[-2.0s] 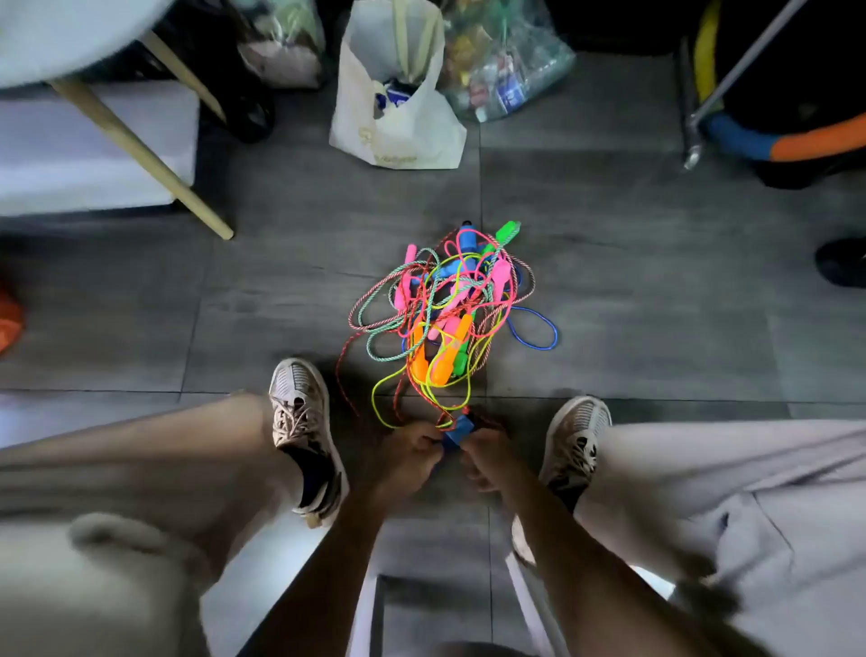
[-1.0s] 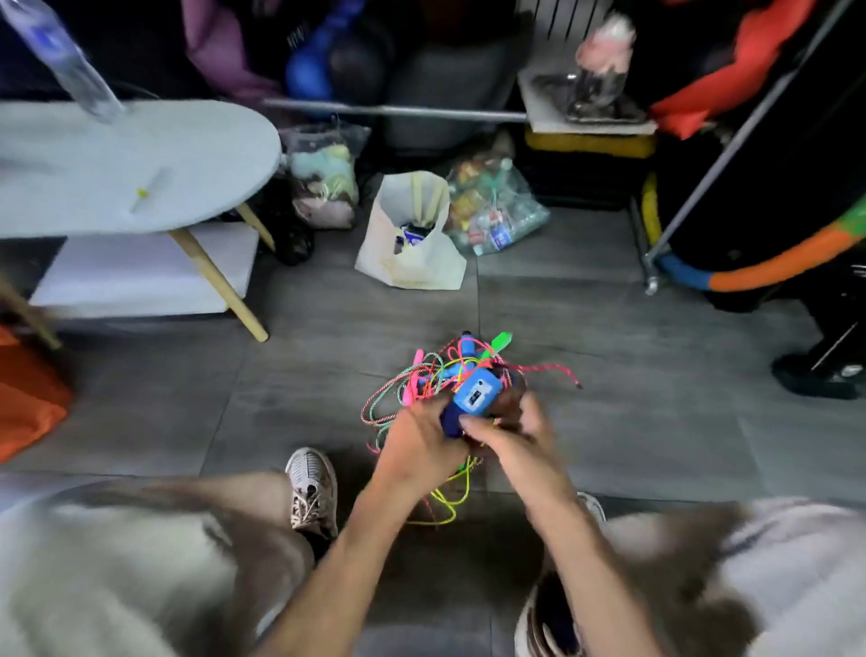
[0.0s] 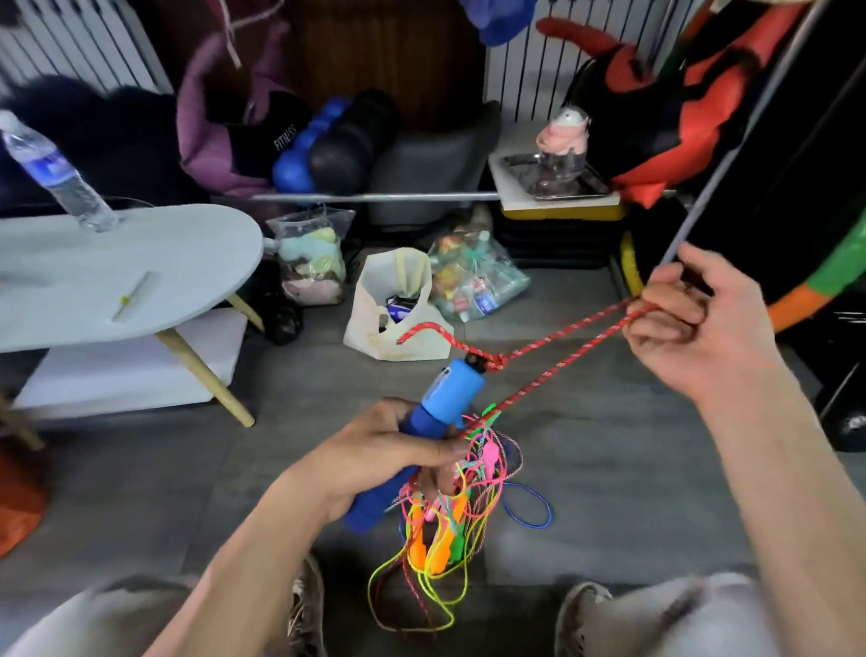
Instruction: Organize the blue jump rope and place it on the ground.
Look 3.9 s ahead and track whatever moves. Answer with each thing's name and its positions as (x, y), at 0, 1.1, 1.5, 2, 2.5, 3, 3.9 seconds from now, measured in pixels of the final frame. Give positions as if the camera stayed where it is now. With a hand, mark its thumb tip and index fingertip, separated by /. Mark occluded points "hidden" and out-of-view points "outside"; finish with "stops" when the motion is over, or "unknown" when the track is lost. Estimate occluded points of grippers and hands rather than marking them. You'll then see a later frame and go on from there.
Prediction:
jump rope with blue foam handles and red cord: (433, 413) (346, 364) (340, 367) (352, 377) (343, 376) (352, 382) (352, 383)
left hand: (474, 460)/(457, 460) (404, 391)/(390, 411) (393, 382)/(381, 403) (403, 389)/(404, 411) (402, 389)/(393, 408) (406, 403)/(394, 419) (402, 402)/(393, 414)
right hand: (660, 247)/(663, 276) (521, 351)/(512, 292) (608, 284)/(593, 273) (449, 358)/(440, 368) (448, 379)/(434, 352) (588, 295)/(591, 276) (627, 286)/(625, 283)

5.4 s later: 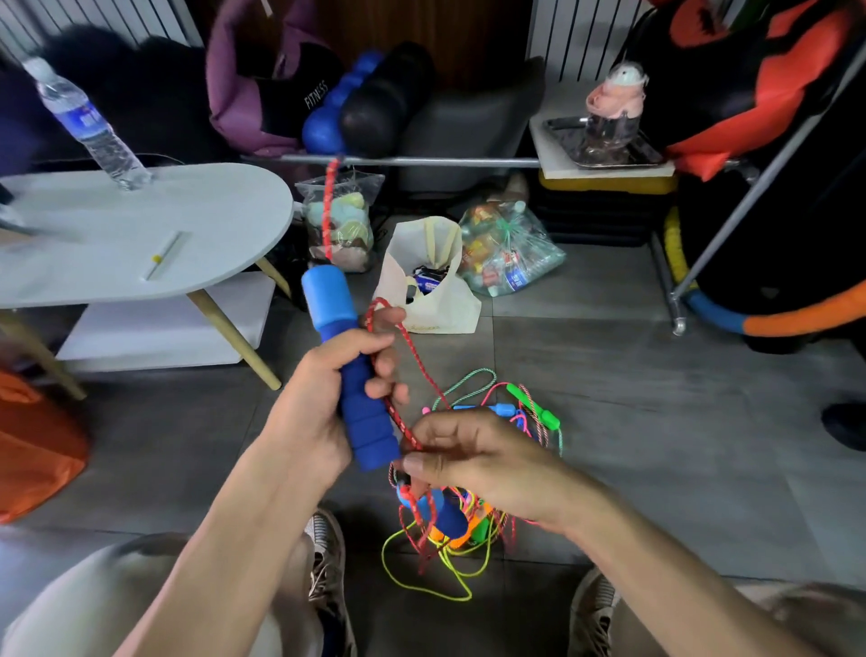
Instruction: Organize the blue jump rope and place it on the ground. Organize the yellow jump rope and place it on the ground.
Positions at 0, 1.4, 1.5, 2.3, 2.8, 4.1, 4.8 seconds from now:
jump rope with blue foam handles and red cord: (355, 373) (340, 314) (309, 329) (374, 342) (350, 361) (330, 508) (347, 530)
yellow jump rope with orange handles: (444, 542) (444, 542) (444, 542) (444, 542) (444, 542) (444, 542) (444, 503)
left hand: (395, 342)/(404, 319) (378, 329)/(376, 325) (337, 307)/(337, 290) (401, 353)/(397, 333) (358, 314)/(369, 305) (339, 535)/(326, 518) (391, 526)/(396, 495)
right hand: (406, 460)/(407, 471) (423, 504)/(424, 530) (427, 469)/(445, 491) (556, 331)/(565, 345) (394, 503)/(387, 517) (401, 545)/(411, 529) (443, 493)/(443, 504)

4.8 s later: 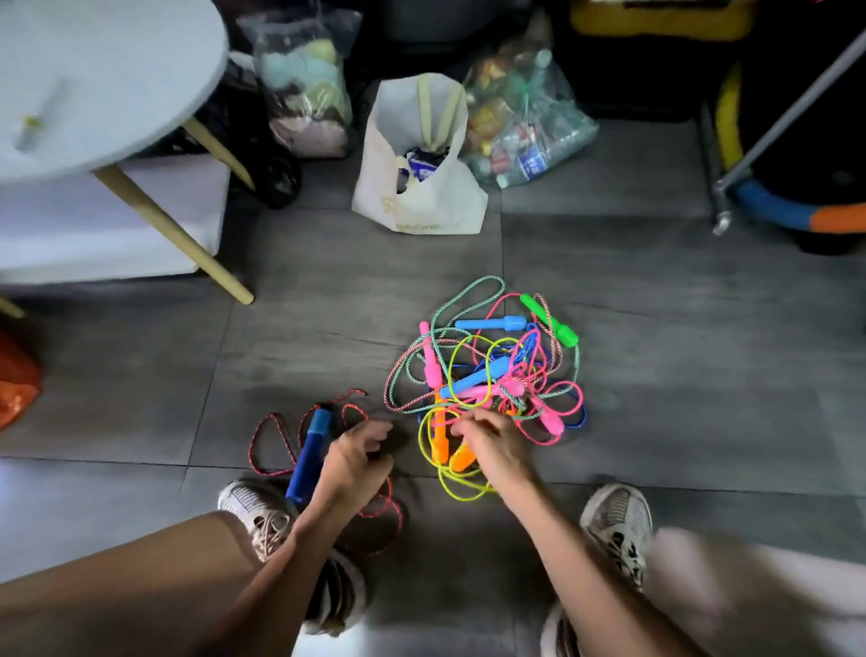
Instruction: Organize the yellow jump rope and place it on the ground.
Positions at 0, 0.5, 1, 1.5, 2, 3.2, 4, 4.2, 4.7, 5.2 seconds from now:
yellow jump rope with orange handles: (453, 444) (601, 500) (455, 557) (403, 231) (504, 286) (403, 171) (357, 194) (327, 172) (469, 196) (454, 198)
left hand: (389, 463)/(393, 427) (554, 364)/(484, 414) (620, 293)/(553, 394) (432, 279)/(420, 233) (609, 341)/(598, 376) (537, 200)/(530, 271) (435, 21)/(511, 17) (379, 3)/outside (590, 135)/(627, 166) (563, 153)/(599, 117)

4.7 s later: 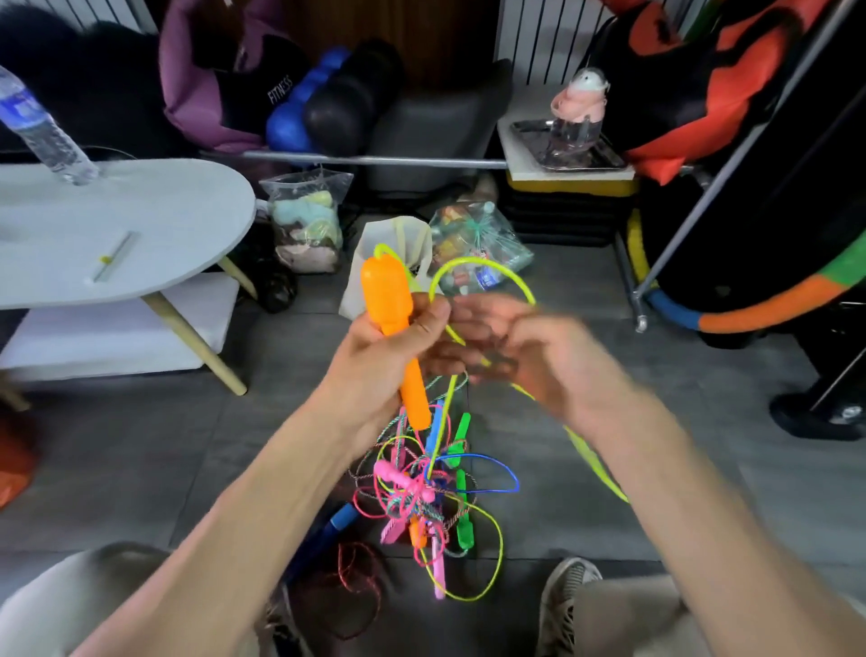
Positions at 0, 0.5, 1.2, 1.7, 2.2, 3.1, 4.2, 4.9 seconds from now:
yellow jump rope with orange handles: (399, 332) (396, 328) (486, 379) (413, 331) (413, 334) (451, 347) (443, 353) (389, 367)
left hand: (446, 311)/(467, 321) (447, 310)/(467, 292) (526, 387)/(528, 392) (467, 334)/(485, 321) (459, 317)/(468, 312) (499, 336)/(503, 336) (475, 299)/(481, 292) (400, 284)/(428, 279)
right hand: (478, 360)/(444, 327) (507, 303)/(493, 324) (594, 252)/(583, 252) (489, 309)/(469, 322) (499, 359)/(467, 326) (544, 329)/(509, 278) (478, 401)/(466, 368) (450, 412)/(429, 324)

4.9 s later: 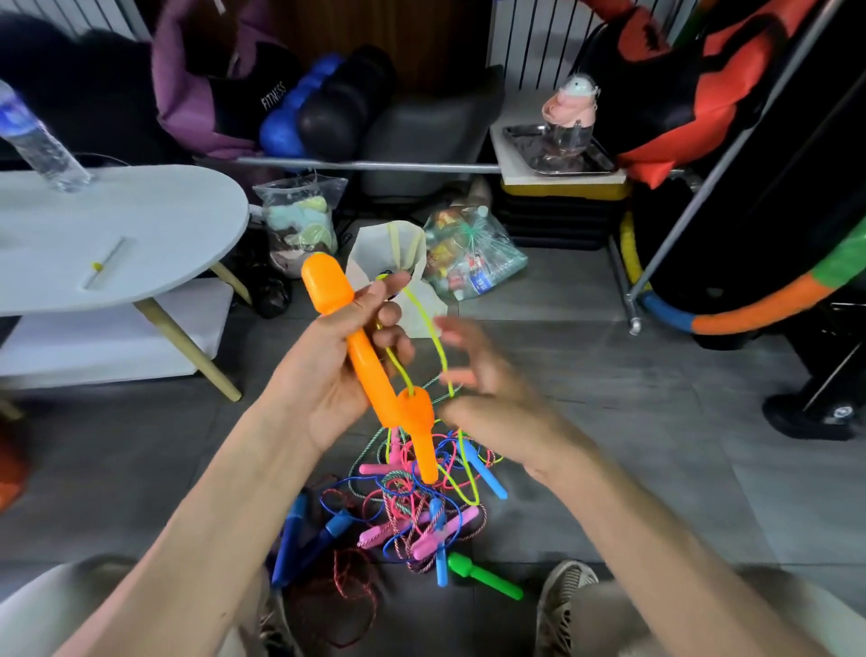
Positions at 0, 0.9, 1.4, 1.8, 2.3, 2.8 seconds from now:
yellow jump rope with orange handles: (379, 373) (418, 351) (374, 355) (347, 322) (443, 362) (319, 295)
left hand: (389, 290)/(417, 285) (458, 371)/(448, 376) (404, 414)/(411, 388) (377, 348)/(353, 366) (479, 401)/(469, 397) (334, 269)/(336, 273)
right hand: (441, 417)/(420, 330) (421, 410)/(410, 369) (393, 460)/(393, 462) (463, 345)/(465, 373) (514, 303)/(494, 282) (478, 380)/(493, 398)

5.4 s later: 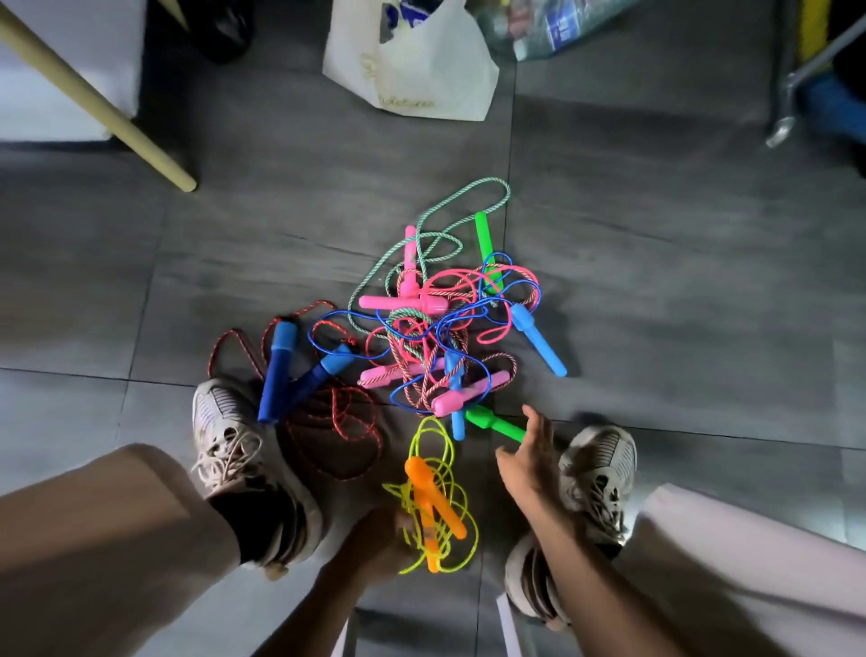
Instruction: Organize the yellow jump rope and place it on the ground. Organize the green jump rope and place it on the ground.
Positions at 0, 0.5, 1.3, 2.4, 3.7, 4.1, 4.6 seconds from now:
green jump rope with green handles: (494, 423) (498, 455) hidden hidden hidden hidden hidden
left hand: (423, 550)/(415, 534) (397, 488)/(382, 498) unknown
right hand: (502, 453)/(528, 415) (487, 498)/(483, 488) unknown

